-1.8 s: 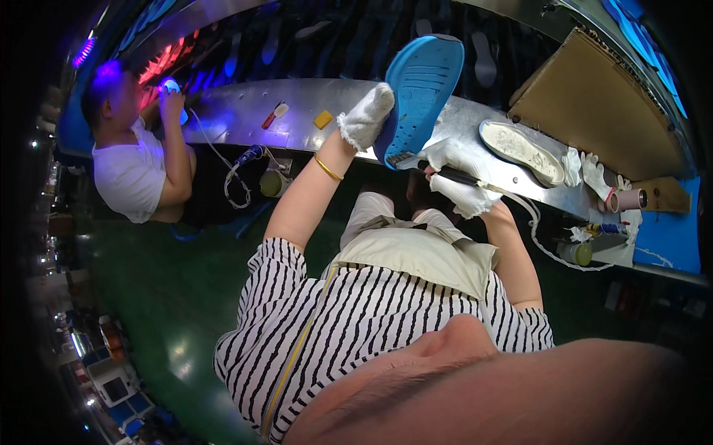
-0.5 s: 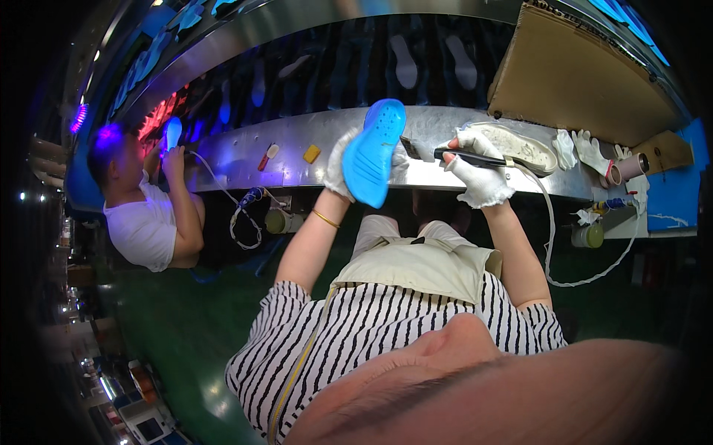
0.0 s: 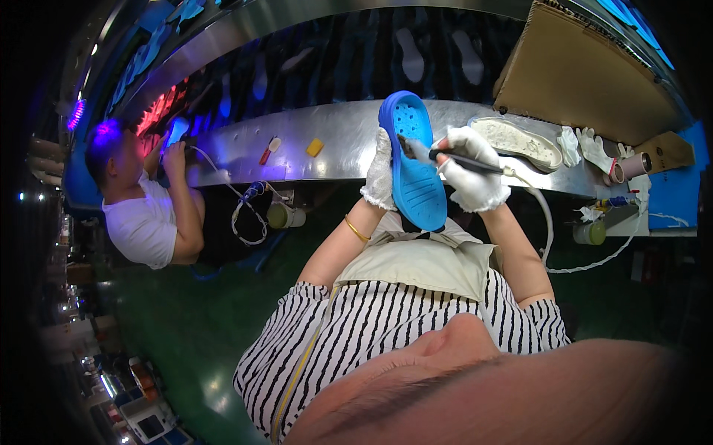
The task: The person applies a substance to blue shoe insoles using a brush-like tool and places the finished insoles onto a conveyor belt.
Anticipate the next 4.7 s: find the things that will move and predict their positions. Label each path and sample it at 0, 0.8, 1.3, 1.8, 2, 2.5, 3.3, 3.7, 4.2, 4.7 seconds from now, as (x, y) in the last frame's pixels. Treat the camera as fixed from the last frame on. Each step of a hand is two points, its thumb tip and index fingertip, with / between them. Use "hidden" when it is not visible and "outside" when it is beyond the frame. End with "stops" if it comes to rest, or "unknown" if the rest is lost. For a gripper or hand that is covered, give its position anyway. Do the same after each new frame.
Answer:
black-handled glue brush with hose: (451, 158) (460, 152) (453, 163) (446, 173) (446, 166) (443, 165) (465, 154) (439, 181) (455, 146) (475, 104)
blue shoe sole: (412, 159) (404, 138) (397, 100) (393, 92) (395, 88) (413, 89) (434, 119) (415, 101) (409, 109) (418, 126)
left hand: (378, 129)/(417, 126) (349, 122)/(408, 112) (350, 115)/(406, 91) (344, 102)/(403, 83) (346, 92)/(405, 79) (366, 78)/(422, 82) (417, 89)/(434, 113) (381, 85)/(422, 92) (371, 105)/(411, 101) (375, 113)/(426, 115)
right hand: (440, 163)/(442, 147) (450, 153)/(452, 144) (441, 165)/(444, 156) (438, 177)/(436, 171) (442, 175)/(440, 167) (441, 173)/(439, 165) (457, 167)/(454, 155) (430, 185)/(430, 176) (434, 154)/(436, 145) (463, 106)/(466, 98)

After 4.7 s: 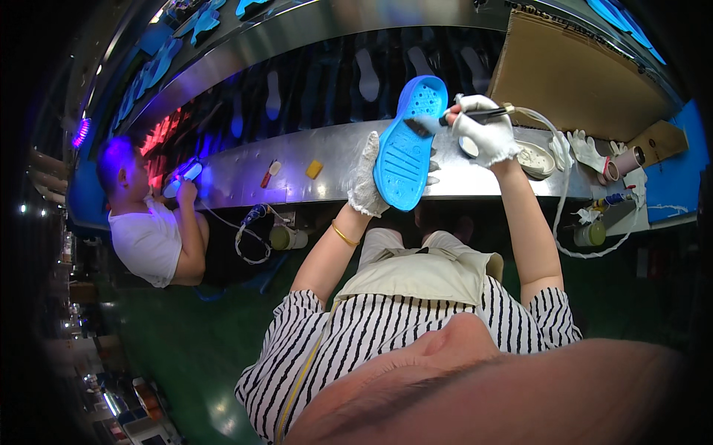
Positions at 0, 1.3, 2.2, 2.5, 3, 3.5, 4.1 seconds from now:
black-handled glue brush with hose: (463, 117) (447, 145) (469, 167) (457, 171) (467, 160) (499, 150) (496, 147)
blue shoe sole: (411, 142) (407, 142) (394, 124) (410, 140) (410, 130) outside outside
left hand: (370, 132)/(418, 131) (358, 135)/(408, 127) (363, 120)/(394, 121) (391, 128)/(406, 128) (388, 120)/(405, 118) outside outside
right hand: (453, 120)/(455, 112) (441, 148)/(443, 142) (464, 171)/(465, 162) (447, 166)/(445, 162) (464, 152)/(461, 146) (506, 140)/(501, 140) (498, 140)/(497, 138)

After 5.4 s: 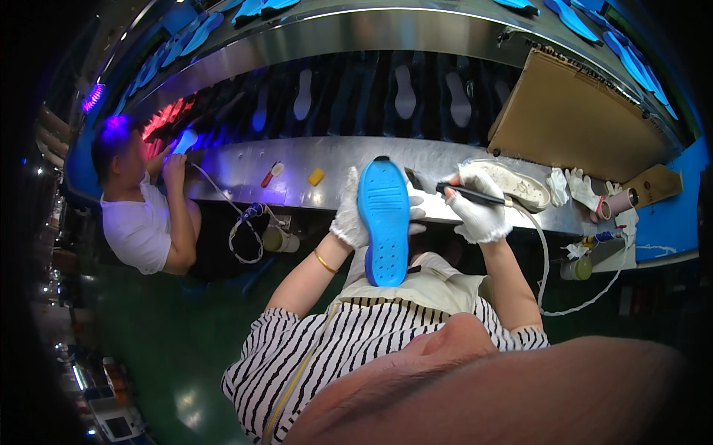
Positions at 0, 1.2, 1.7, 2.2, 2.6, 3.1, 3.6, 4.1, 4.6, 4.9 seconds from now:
black-handled glue brush with hose: (457, 190) (447, 216) (440, 212) (436, 215) (446, 211) (444, 199) (461, 187) (467, 189) (457, 195) (444, 209)
blue shoe sole: (384, 220) (405, 218) (400, 172) (378, 149) (419, 156) (412, 160) (396, 133) (408, 186) (421, 194) (410, 180)
left hand: (346, 168)/(409, 180) (363, 178)/(418, 182) (358, 170)/(418, 165) (330, 160)/(401, 134) (389, 152)/(424, 149) (417, 128)/(429, 148) (365, 109)/(398, 121) (384, 172)/(416, 171) (391, 166)/(426, 165) (376, 157)/(418, 155)
right hand: (446, 194)/(453, 184) (438, 219)/(440, 212) (427, 217)/(433, 209) (428, 220)/(430, 210) (442, 218)/(442, 211) (439, 209)/(441, 201) (455, 196)/(458, 187) (456, 191)/(462, 179) (443, 201)/(447, 185) (431, 216)/(431, 201)

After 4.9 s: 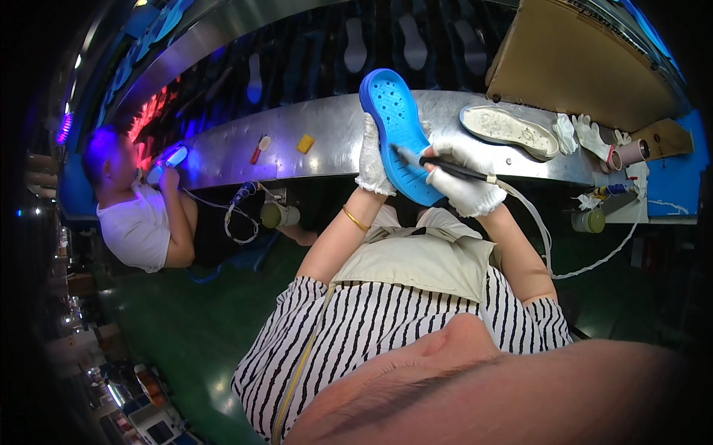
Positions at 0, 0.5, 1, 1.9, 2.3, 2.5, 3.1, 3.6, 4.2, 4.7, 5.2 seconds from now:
black-handled glue brush with hose: (443, 166) (458, 138) (437, 167) (447, 157) (435, 161) (453, 154) (440, 157) (432, 168) (477, 97) (461, 160) (500, 151)
blue shoe sole: (401, 137) (403, 113) (385, 86) (393, 77) (421, 98) (432, 115) (411, 90) (413, 103) (424, 127) (401, 86) outside
left hand: (362, 115)/(409, 108) (347, 114)/(410, 97) (338, 103)/(397, 78) (344, 70)/(404, 67) (386, 71)/(418, 89) (408, 80)/(427, 106) (368, 80)/(417, 85) (381, 107)/(412, 99) (383, 111)/(432, 118) (364, 78)/(407, 80) outside
right hand: (429, 174)/(427, 158) (447, 144)/(450, 132) (428, 169)/(431, 158) (437, 169)/(436, 158) (428, 172)/(425, 162) (446, 168)/(441, 158) (432, 163)/(432, 153) (425, 168)/(425, 158) (471, 102)/(474, 94) (460, 162)/(454, 153) (492, 164)/(501, 154)

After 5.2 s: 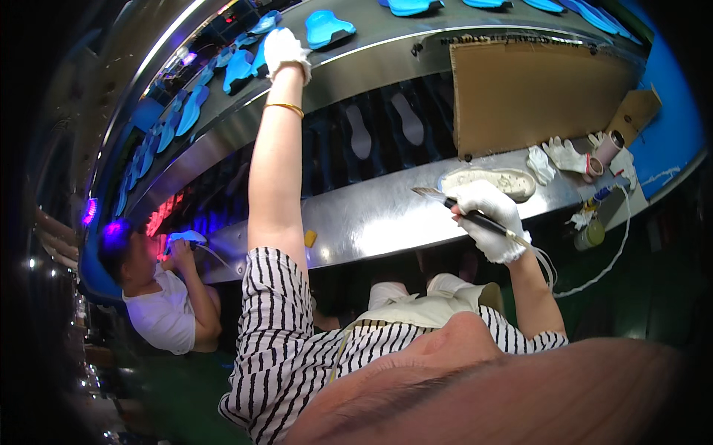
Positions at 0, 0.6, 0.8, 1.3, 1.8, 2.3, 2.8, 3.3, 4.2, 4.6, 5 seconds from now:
black-handled glue brush with hose: (461, 209) (474, 207) (471, 215) (461, 229) (449, 228) (415, 227) (431, 219) (447, 209) (421, 234) (427, 227) (422, 234)
blue shoe sole: (265, 53) (242, 74) (242, 74) (242, 74) hidden hidden hidden hidden hidden hidden hidden
blue shoe sole: (237, 69) (237, 69) (208, 85) (212, 98) (357, 277) (376, 261) (380, 265) (376, 263) (373, 259) (376, 261) (369, 258)
left hand: (291, 21)/(298, 17) (270, 75)/(257, 67) (231, 89)/(222, 85) (181, 119)/(182, 106) (315, 198)/(349, 211) (333, 223)/(378, 211) (343, 221)/(395, 215) (338, 222)/(397, 215) (331, 222)/(379, 207) (335, 221)/(387, 210) (326, 221)/(373, 208)
right hand: (459, 222)/(461, 212) (472, 212)/(473, 208) (468, 223)/(463, 206) (457, 233)/(460, 227) (443, 237)/(447, 224) (410, 233)/(412, 222) (430, 224)/(431, 214) (446, 219)/(451, 208) (417, 243)/(418, 233) (429, 233)/(428, 222) (421, 243)/(423, 233)

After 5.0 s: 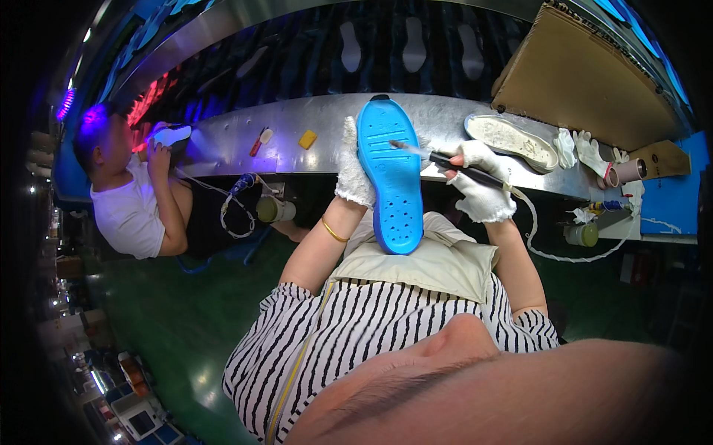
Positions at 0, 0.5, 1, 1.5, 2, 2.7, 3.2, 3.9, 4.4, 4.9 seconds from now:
black-handled glue brush with hose: (451, 165) (445, 165) (459, 155) (444, 155) (479, 144) (454, 134) (446, 138) (432, 193) (448, 186) (443, 169)
blue shoe sole: (392, 175) (395, 175) (390, 170) (395, 168) (381, 158) (410, 166) (411, 163) (402, 166) (403, 151) (367, 107)
left hand: (340, 121)/(396, 121) (345, 119)/(396, 116) (336, 117)/(388, 113) (339, 118)/(388, 109) (323, 114)/(379, 106) (356, 126)/(404, 111) (369, 126)/(406, 115) (355, 119)/(417, 120) (359, 133)/(425, 135) (315, 116)/(392, 82)
right hand: (447, 174)/(454, 165) (437, 175)/(442, 164) (456, 160)/(463, 150) (441, 160)/(447, 149) (479, 148)/(484, 140) (441, 138)/(453, 124) (431, 148)/(441, 132) (428, 194)/(429, 182) (438, 191)/(443, 181) (432, 177)/(436, 168)

